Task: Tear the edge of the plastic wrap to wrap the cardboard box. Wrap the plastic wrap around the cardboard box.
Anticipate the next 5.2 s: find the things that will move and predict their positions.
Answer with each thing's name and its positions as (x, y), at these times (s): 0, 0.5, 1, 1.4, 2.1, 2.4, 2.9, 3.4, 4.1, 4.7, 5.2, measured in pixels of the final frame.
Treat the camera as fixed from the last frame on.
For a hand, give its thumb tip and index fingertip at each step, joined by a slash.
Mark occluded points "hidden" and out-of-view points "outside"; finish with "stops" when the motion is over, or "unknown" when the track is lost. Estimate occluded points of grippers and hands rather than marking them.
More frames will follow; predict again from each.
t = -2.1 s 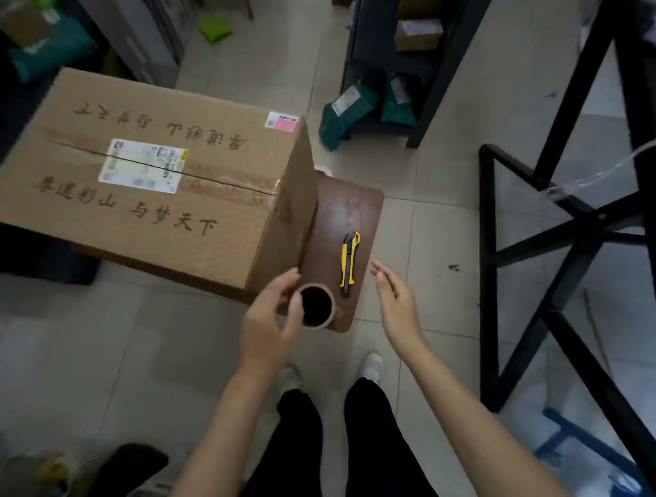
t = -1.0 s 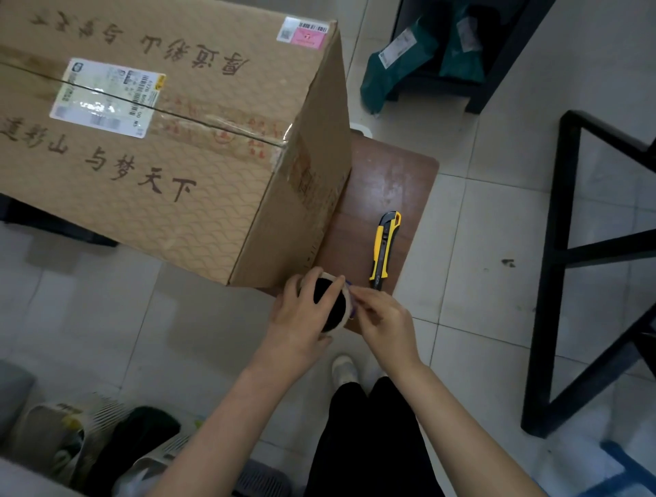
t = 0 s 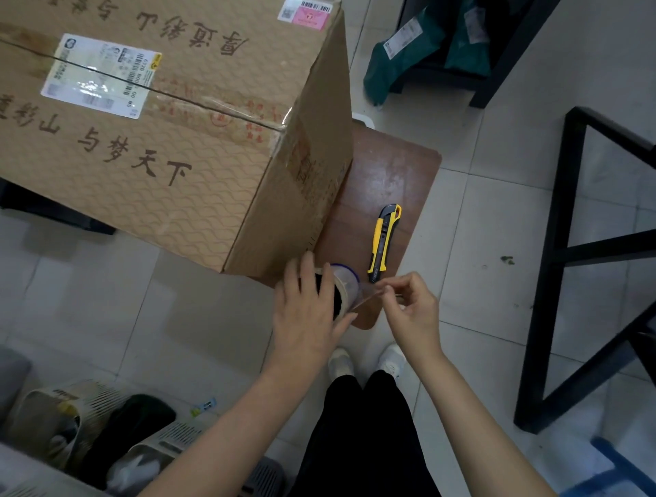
roll of clear plastic wrap: (333, 291) (327, 290) (316, 295) (313, 289) (320, 287) (311, 291) (307, 289) (303, 290) stops
left hand: (351, 314)/(323, 268) (312, 330)/(353, 272) (329, 326)/(309, 267) (336, 289)/(285, 269) (329, 309)/(303, 242) (335, 305)/(291, 259) (333, 299)/(301, 253) (333, 301)/(298, 256) (333, 306)/(299, 262) (334, 304)/(297, 256) (334, 302)/(299, 255)
right hand: (385, 287)/(384, 286) (381, 262)/(379, 260) (378, 230)/(374, 228) (381, 200)/(377, 198) (352, 180)/(350, 178) (341, 177)/(343, 172) (336, 179)/(342, 167) (331, 183)/(328, 188) (315, 204)/(331, 195) (322, 182)/(340, 166) (324, 179)/(344, 166)

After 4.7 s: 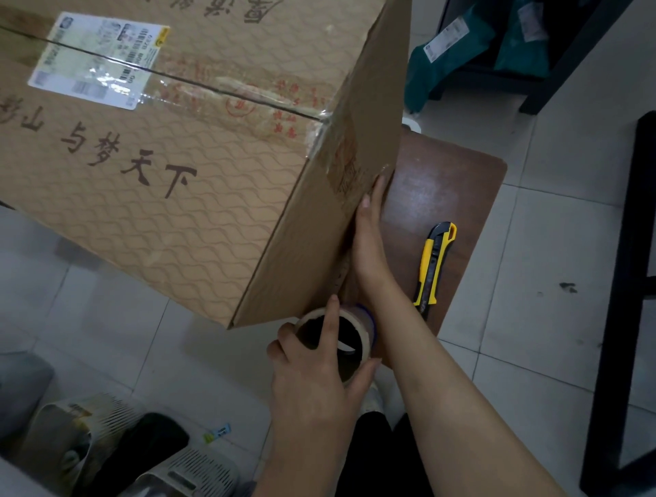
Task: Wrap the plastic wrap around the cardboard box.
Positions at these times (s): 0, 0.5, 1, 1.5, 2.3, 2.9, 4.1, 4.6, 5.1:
roll of clear plastic wrap: (338, 338) (333, 338) (337, 340) (336, 339) (338, 338) (323, 354) (241, 373) (213, 336) (184, 332)
left hand: (378, 355)/(331, 289) (378, 351)/(333, 287) (379, 352)/(333, 287) (380, 355)/(334, 287) (342, 384)/(341, 377) (326, 397)/(325, 353) (219, 365)/(231, 309) (185, 334)/(217, 282) (147, 320)/(181, 293)
right hand: (363, 195)/(384, 175) (366, 191)/(390, 176) (371, 164)/(394, 153) (418, 235)/(404, 221) (387, 371)/(378, 357) (375, 378)/(366, 358) (282, 396)/(296, 378) (248, 365)/(265, 352) (204, 373)/(236, 358)

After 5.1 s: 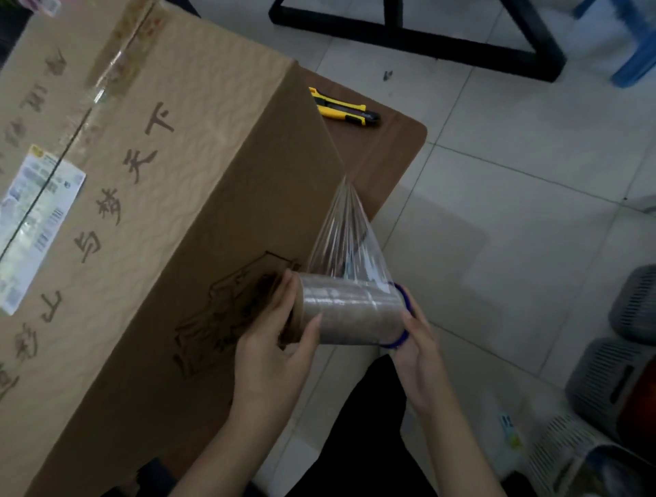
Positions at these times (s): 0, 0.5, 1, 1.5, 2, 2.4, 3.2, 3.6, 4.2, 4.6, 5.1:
roll of clear plastic wrap: (346, 310) (323, 386) (278, 473) outside outside outside (85, 468) (43, 449) (8, 401) (7, 358) (21, 297)
left hand: (318, 321)/(296, 273) (290, 410)/(262, 345) outside/(223, 436) outside/(168, 489) outside outside/(119, 477) (31, 477)/(48, 453) outside/(8, 441) outside/(10, 373) outside/(22, 329) (8, 280)/(44, 276)
right hand: (400, 311)/(392, 287) (381, 383)/(376, 346) (338, 476)/(344, 429) outside/(295, 466) outside outside/(231, 492) (130, 484)/(163, 458) (82, 470)/(122, 454) (22, 425)/(74, 424) (1, 387)/(52, 393) (20, 324)/(48, 336)

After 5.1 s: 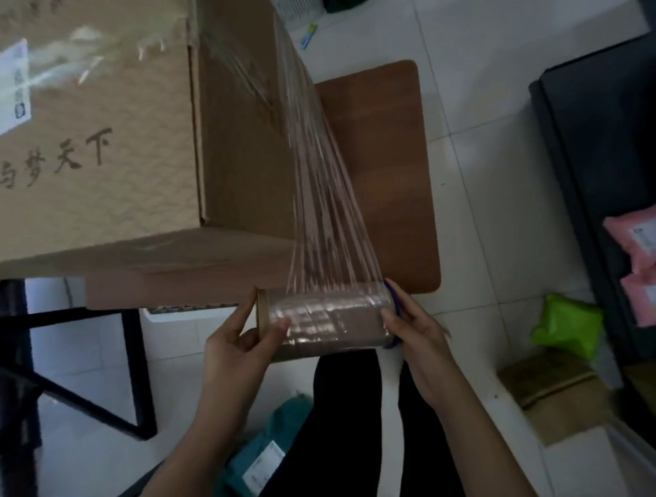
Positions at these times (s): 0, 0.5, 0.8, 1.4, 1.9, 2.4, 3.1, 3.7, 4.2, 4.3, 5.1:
roll of clear plastic wrap: (327, 321) (249, 323) (228, 325) (169, 357) (113, 366) (65, 336) (5, 279) outside (9, 165) (11, 152) (64, 90)
left hand: (284, 321)/(257, 282) (210, 315)/(205, 270) (192, 314)/(198, 272) (124, 358)/(148, 302) (72, 361)/(101, 308) (28, 325)/(49, 288) outside outside outside outside/(7, 131) (47, 61)/(58, 77)
right hand: (380, 316)/(382, 284) (287, 334)/(303, 313) (267, 343)/(287, 322) (206, 382)/(236, 358) (133, 394)/(174, 374) (83, 366)/(128, 351) (30, 307)/(66, 300) (16, 230)/(54, 232) (17, 193)/(61, 198) (23, 179)/(63, 187) (69, 119)/(101, 128)

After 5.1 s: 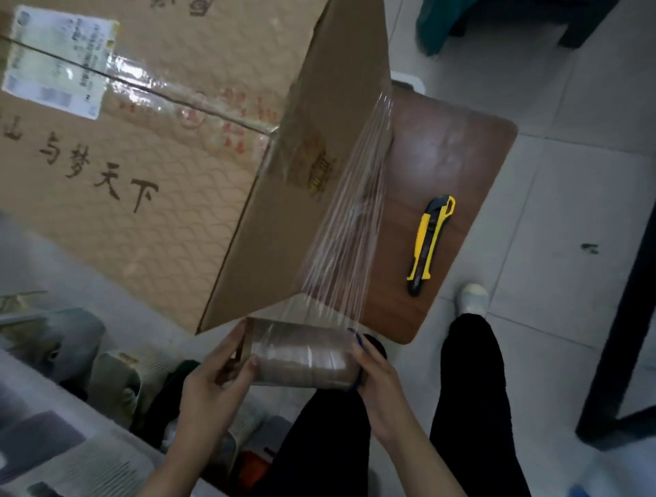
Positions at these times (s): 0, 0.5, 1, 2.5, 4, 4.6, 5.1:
roll of clear plastic wrap: (302, 355) (272, 342) (240, 314) (62, 271) (53, 108) (59, 79) (79, 15)
left hand: (256, 356)/(250, 320) (224, 345)/(229, 315) (199, 307)/(210, 286) (23, 252)/(26, 245) (0, 83)/(22, 88) (19, 45)/(48, 62) outside
right hand: (349, 347)/(344, 332) (315, 340)/(314, 326) (299, 324)/(279, 307) (110, 308)/(118, 284) (93, 166)/(107, 150) (84, 133)/(86, 127) (102, 77)/(112, 70)

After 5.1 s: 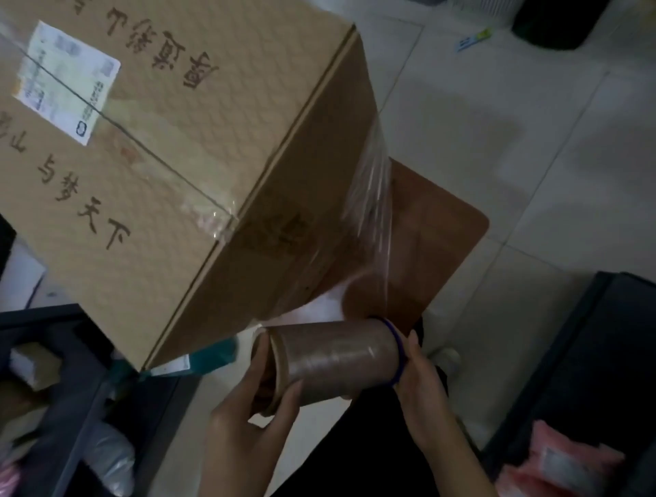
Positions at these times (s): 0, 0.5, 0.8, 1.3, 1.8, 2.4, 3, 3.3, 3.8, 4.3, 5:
roll of clear plastic wrap: (330, 360) (257, 394) (209, 400) (181, 359) (152, 304) (120, 279) (76, 252) (59, 221) (17, 175) (39, 92) (66, 46)
left hand: (305, 392)/(276, 330) (213, 408)/(205, 369) (163, 416)/(160, 373) (138, 360)/(149, 320) (107, 297)/(124, 265) (69, 269)/(102, 238) (25, 235)/(44, 219) outside/(29, 191) outside/(2, 136) (3, 68)/(23, 65) (29, 9)/(59, 23)
right hand: (408, 334)/(382, 332) (329, 379)/(313, 372) (281, 386)/(265, 375) (245, 362)/(233, 350) (206, 331)/(200, 310) (168, 317)/(179, 298) (115, 293)/(137, 282) (95, 257)/(118, 255) (29, 208)/(74, 213) (56, 127)/(94, 140) (78, 83)/(104, 102)

